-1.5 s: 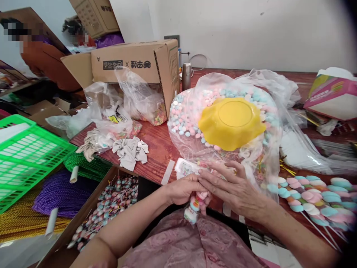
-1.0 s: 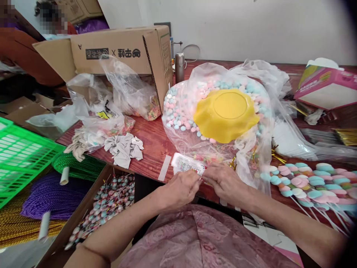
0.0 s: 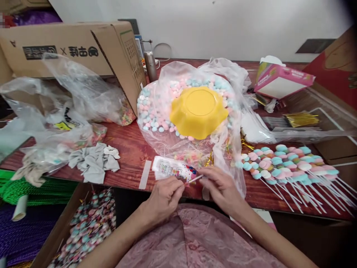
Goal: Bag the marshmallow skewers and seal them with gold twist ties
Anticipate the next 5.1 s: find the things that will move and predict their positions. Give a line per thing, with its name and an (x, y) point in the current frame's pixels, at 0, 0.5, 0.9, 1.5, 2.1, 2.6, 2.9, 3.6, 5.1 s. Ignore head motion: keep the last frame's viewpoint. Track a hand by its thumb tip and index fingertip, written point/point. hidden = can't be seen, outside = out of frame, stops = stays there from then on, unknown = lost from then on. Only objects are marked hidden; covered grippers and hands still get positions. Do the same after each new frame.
bagged marshmallow skewer: (185, 184) (179, 187) (179, 185) (178, 186) (177, 183) (181, 181) (181, 183) (188, 178) (180, 223)
gold twist tie: hidden (209, 157) (219, 150) (205, 160) (213, 150) (183, 171) (185, 172) (192, 177) (197, 212)
left hand: (182, 186)/(183, 196) (186, 180)/(187, 185) (187, 179)/(184, 188) (183, 177)/(185, 182) (186, 171)/(185, 178) (185, 174)/(186, 182) (185, 174)/(185, 185) (192, 177)/(193, 179) (200, 236)/(196, 229)
right hand: (204, 178)/(199, 175) (204, 164)/(203, 169) (215, 154)/(214, 159) (204, 158)/(205, 162) (214, 150)/(215, 150) (189, 172)/(181, 169) (191, 173)/(186, 158) (194, 180)/(191, 183) (211, 228)/(196, 234)

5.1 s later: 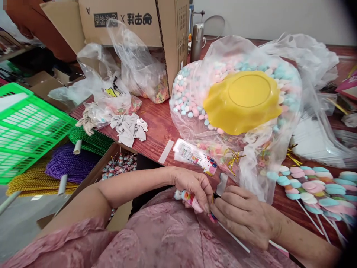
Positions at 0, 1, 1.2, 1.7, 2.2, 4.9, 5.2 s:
bagged marshmallow skewer: (193, 202) (213, 196) (210, 157) (192, 171) hidden hidden hidden
gold twist tie: (213, 199) (215, 159) (216, 150) hidden hidden hidden hidden
pastel marshmallow skewer: hidden hidden hidden hidden hidden (257, 176) (232, 167)
left hand: (212, 220)/(208, 213) (217, 155)/(221, 148) (211, 153)/(218, 143) (185, 167)/(193, 167) (184, 168)/(190, 163) (197, 159)/(197, 159) (198, 159)/(197, 160)
right hand: (224, 219)/(206, 217) (204, 163)/(207, 174) (221, 157)/(213, 158) (188, 172)/(191, 177) (191, 186)/(187, 190) (300, 200)/(296, 194) (264, 181)/(259, 177)

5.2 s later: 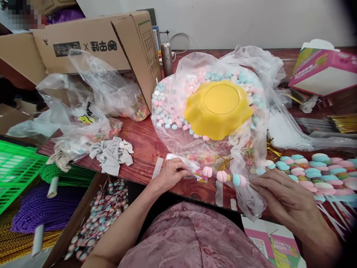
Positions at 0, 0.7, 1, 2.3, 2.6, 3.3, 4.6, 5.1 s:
pastel marshmallow skewer: (224, 176) (215, 180) (213, 178) (203, 194) (199, 186) (197, 194) (196, 189) (202, 199)
clear printed candy bag: (189, 168) (190, 173) (193, 173) (203, 192) (199, 186) (199, 192) (196, 189) (202, 199)
left hand: (191, 173)/(190, 174) (196, 178)/(193, 180) (199, 180)/(198, 166) (215, 207)/(209, 201) (199, 198)/(198, 188) (205, 215)/(197, 202) (200, 171)/(202, 181) (200, 178)/(202, 190)
right hand: (256, 186)/(250, 183) (248, 188)/(239, 187) (249, 190)/(238, 190) (214, 192)/(207, 196) (222, 182)/(216, 188) (221, 187)/(214, 193) (204, 178)/(202, 181) (200, 174)/(200, 175)

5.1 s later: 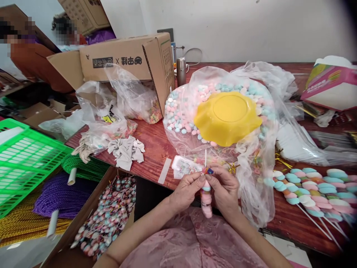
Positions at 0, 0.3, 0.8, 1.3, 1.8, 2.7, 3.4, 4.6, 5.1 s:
pastel marshmallow skewer: (206, 197) (191, 196) (198, 198) (205, 200) (192, 191) (212, 185) (198, 188) (196, 205) (191, 217)
clear printed candy bag: (206, 197) (191, 196) (191, 194) (191, 192) (192, 191) (212, 185) (198, 188) (196, 205) (191, 217)
gold twist tie: hidden hidden hidden hidden hidden (233, 170) (205, 166) (214, 188) (209, 212)
left hand: (206, 176)/(207, 190) (205, 175)/(200, 184) (200, 198)/(197, 206) (208, 202)/(203, 210) (202, 174)/(198, 181) (229, 169)/(224, 176) (211, 170)/(209, 178) (218, 198)/(213, 203) (214, 229)/(211, 228)
right hand: (206, 174)/(206, 175) (212, 174)/(207, 167) (206, 195)/(210, 205) (214, 199)/(214, 208) (229, 155)/(225, 158) (235, 168)/(227, 173) (218, 178)/(204, 174) (218, 198)/(219, 205) (226, 225)/(210, 222)

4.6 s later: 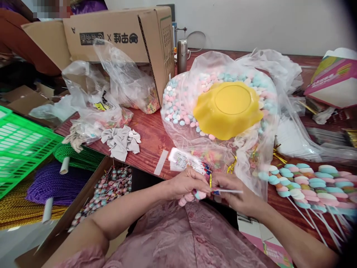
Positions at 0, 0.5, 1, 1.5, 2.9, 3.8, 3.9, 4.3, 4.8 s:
pastel marshmallow skewer: (192, 197) (186, 208) (180, 214) (186, 205) (179, 174) (114, 184) hidden hidden hidden
clear printed candy bag: (192, 197) (186, 208) (180, 214) (186, 205) (179, 174) (114, 184) hidden hidden hidden
gold twist tie: (211, 181) (205, 204) (200, 207) (195, 210) hidden hidden hidden hidden hidden
pastel marshmallow skewer: hidden hidden hidden hidden hidden hidden hidden (283, 182) (293, 186)
left hand: (214, 190)/(209, 195) (209, 220)/(206, 219) (206, 240)/(196, 231) (192, 216)/(180, 202) (164, 172)/(188, 185) (117, 180)/(118, 178) (133, 172)/(135, 167) (186, 168)/(198, 164) (186, 167)/(200, 163)
right hand: (214, 190)/(215, 197) (222, 217)/(205, 213) (211, 231)/(203, 231) (203, 212)/(202, 215) (195, 177)/(194, 184) (180, 197)/(176, 198) (190, 199)/(185, 203) (295, 197)/(289, 195) (319, 208)/(315, 206)

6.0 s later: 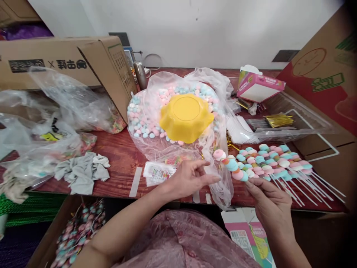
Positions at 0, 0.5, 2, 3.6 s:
pastel marshmallow skewer: (232, 165) (273, 161) (207, 192) (201, 173)
left hand: (219, 181)/(213, 172) (211, 160)/(207, 164) (163, 186)/(167, 181) (169, 185)/(169, 186)
right hand: (245, 183)/(246, 182) (278, 179)/(281, 181) (232, 193)/(229, 201) (220, 183)/(220, 181)

